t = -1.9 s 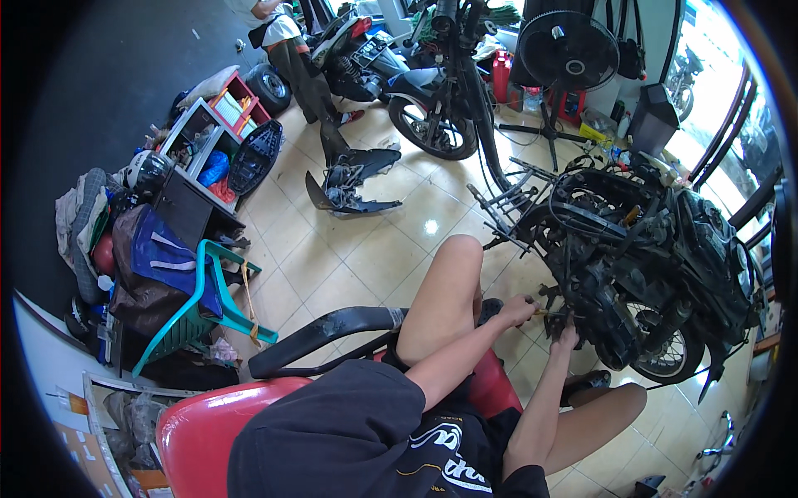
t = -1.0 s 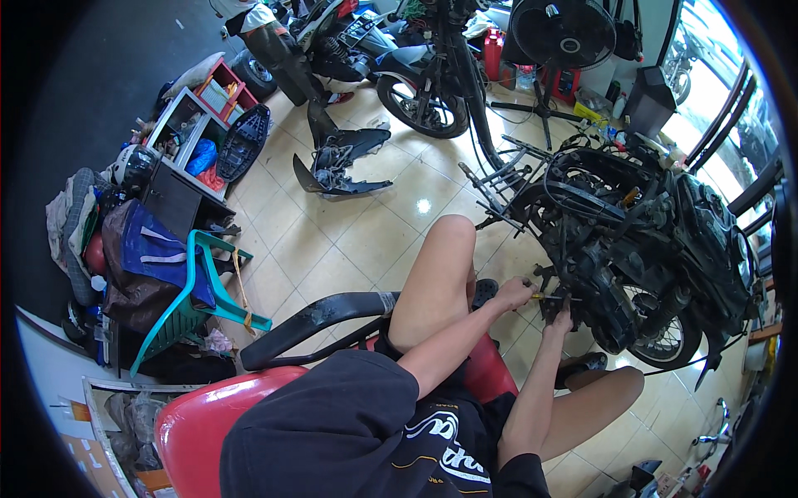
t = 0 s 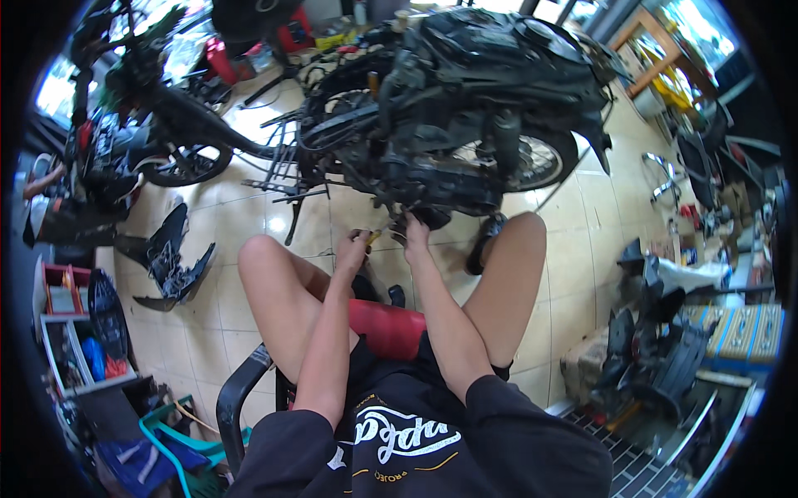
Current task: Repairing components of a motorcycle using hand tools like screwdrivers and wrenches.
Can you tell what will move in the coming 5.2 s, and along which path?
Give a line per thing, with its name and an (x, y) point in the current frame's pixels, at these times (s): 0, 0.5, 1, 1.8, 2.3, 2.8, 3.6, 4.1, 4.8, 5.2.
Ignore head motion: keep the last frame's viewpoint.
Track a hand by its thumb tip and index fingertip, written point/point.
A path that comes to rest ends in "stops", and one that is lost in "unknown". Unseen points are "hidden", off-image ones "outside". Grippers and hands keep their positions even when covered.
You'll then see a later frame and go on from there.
left hand: (367, 228)/(371, 234) (367, 230)/(371, 238) (358, 233)/(360, 238) (365, 225)/(371, 229) (358, 231)/(359, 231) (372, 226)/(372, 226) (369, 221)/(373, 224) (368, 221)/(374, 225) (360, 229)/(366, 230) (347, 223)/(356, 229)
right hand: (405, 207)/(402, 210) (407, 207)/(402, 211) (398, 209)/(397, 212) (418, 194)/(412, 199) (409, 199)/(403, 201) (425, 193)/(416, 198) (423, 192)/(417, 197) (423, 193)/(417, 198) (418, 203)/(414, 207) (416, 200)/(412, 210)

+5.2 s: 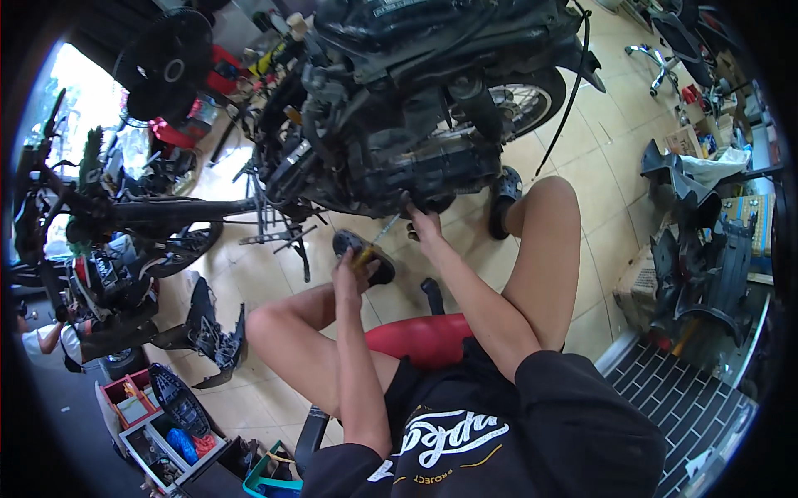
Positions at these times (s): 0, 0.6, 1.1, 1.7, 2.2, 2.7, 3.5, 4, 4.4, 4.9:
left hand: (350, 248)/(362, 248) (343, 246)/(355, 245) (343, 246)/(353, 243) (346, 246)/(357, 243) (352, 248)/(364, 246) (357, 239)/(367, 236) (355, 240)/(362, 236) stops
right hand: (408, 198)/(409, 208) (405, 201)/(407, 210) (401, 200)/(401, 212) (400, 197)/(399, 208) (423, 227)/(438, 219) (515, 193)/(510, 153) outside unknown

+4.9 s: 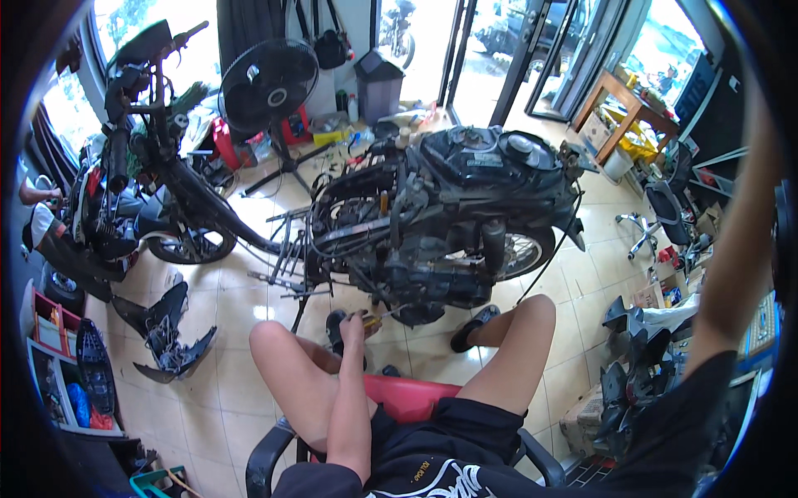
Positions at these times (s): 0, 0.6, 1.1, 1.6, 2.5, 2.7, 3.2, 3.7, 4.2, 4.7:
long screwdriver with yellow and black handle: (377, 319) (377, 321) (376, 321) (374, 324) (424, 324) (437, 323) (552, 280) (583, 229) (584, 220) (578, 221)
left hand: (358, 311)/(362, 310) (366, 316)/(369, 316) (363, 316)/(367, 317) (361, 319)/(365, 320) (414, 347)/(408, 360) (437, 340)/(431, 350) (553, 210)/(550, 206) (555, 164)/(547, 149) stops

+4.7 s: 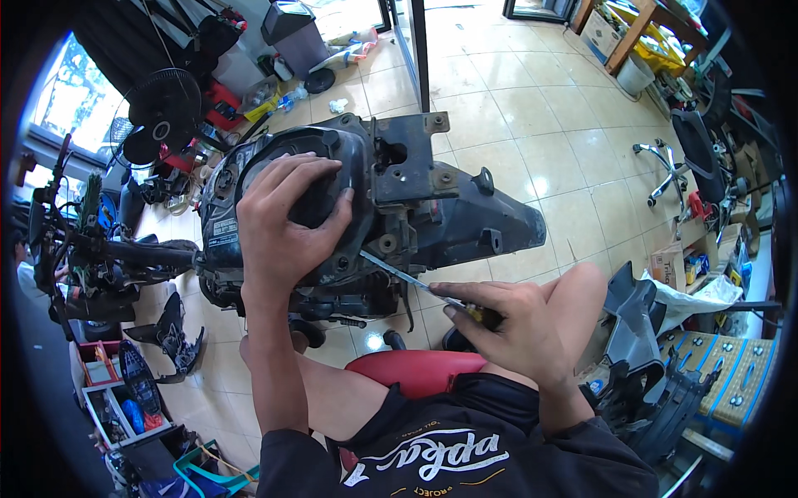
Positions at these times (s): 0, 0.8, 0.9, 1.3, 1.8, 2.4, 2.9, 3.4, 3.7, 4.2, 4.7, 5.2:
long screwdriver with yellow and black handle: (430, 290) (512, 268) (504, 269) (466, 271) (476, 234) (430, 286) (450, 284) (457, 284) (448, 269) (447, 292) (458, 292) (527, 251)
left hand: (343, 193)/(336, 164) (336, 187)/(334, 159) (335, 186)/(332, 159) (339, 179)/(333, 151) (335, 178)/(328, 151) (306, 182)/(312, 156) (316, 182)/(318, 156) (325, 180)/(321, 155) (326, 179)/(320, 155) (333, 178)/(326, 152) (333, 178)/(326, 150) (321, 187)/(320, 158)
right hand: (460, 312)/(444, 286) (543, 302)/(525, 268) (533, 297)/(514, 262) (483, 300)/(474, 264) (489, 261)/(483, 229) (445, 313)/(423, 283) (458, 302)/(446, 276) (469, 300)/(448, 277) (457, 278)/(435, 272) (456, 302)/(433, 298) (472, 292)/(446, 291) (533, 261)/(518, 256)

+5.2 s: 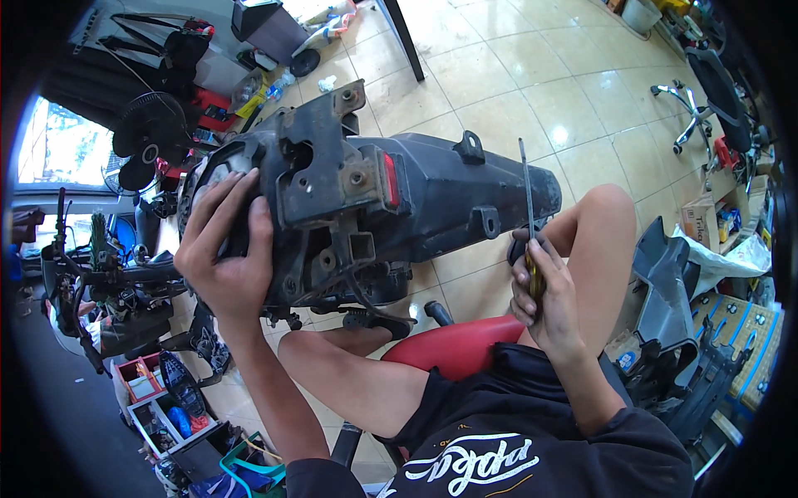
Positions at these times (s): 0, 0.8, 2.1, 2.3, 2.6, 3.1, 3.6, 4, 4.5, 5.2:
long screwdriver with yellow and black handle: (531, 229) (442, 264) (479, 266) (484, 270) (461, 295) (455, 292) (442, 299) stops
left hand: (255, 201)/(247, 170) (250, 204)/(245, 171) (271, 183)/(256, 159) (267, 185)/(257, 157) (260, 189)/(248, 169) (376, 290)/(379, 289) (374, 282)/(382, 282) (384, 285)/(386, 284) (384, 277)/(387, 280) (390, 273)/(386, 286)
right hand: (539, 241)/(521, 235) (453, 285)/(426, 295) (481, 282)/(472, 289) (484, 284)/(477, 290) (472, 300)/(470, 300) (460, 300)/(463, 291) (447, 307)/(449, 294) stops

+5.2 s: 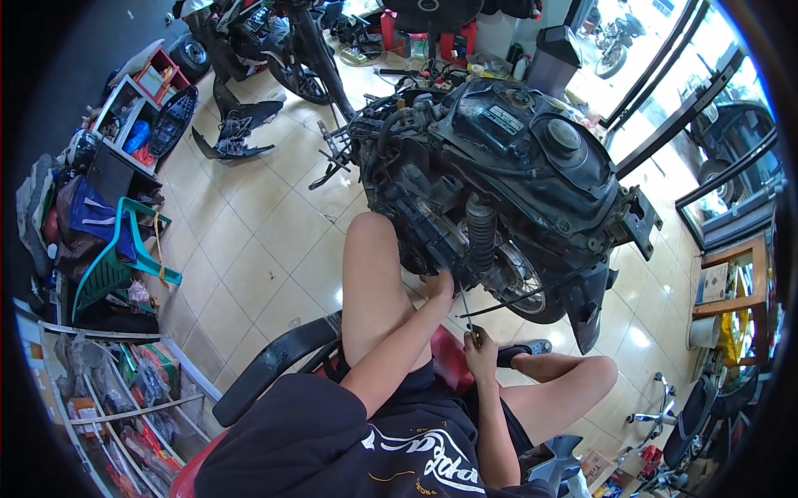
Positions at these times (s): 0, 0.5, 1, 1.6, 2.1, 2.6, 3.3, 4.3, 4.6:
long screwdriver with yellow and black handle: (470, 322) (469, 323) (463, 331) (460, 319) (461, 318) (465, 326) (466, 312) (403, 317) (423, 300)
left hand: (446, 270)/(427, 273) (451, 271)/(423, 276) (446, 265)/(403, 266) (441, 252)/(436, 260) (442, 248)/(447, 259) (433, 260)/(437, 270) (420, 271)/(421, 276) (402, 275)/(404, 277) (403, 246)/(408, 248)
right hand: (471, 334)/(475, 328) (470, 335)/(474, 331) (462, 338)/(466, 334) (455, 330)/(454, 331) (454, 330)/(454, 330) (462, 336)/(461, 337) (462, 323)/(464, 324) (397, 325)/(403, 326) (414, 309)/(418, 304)

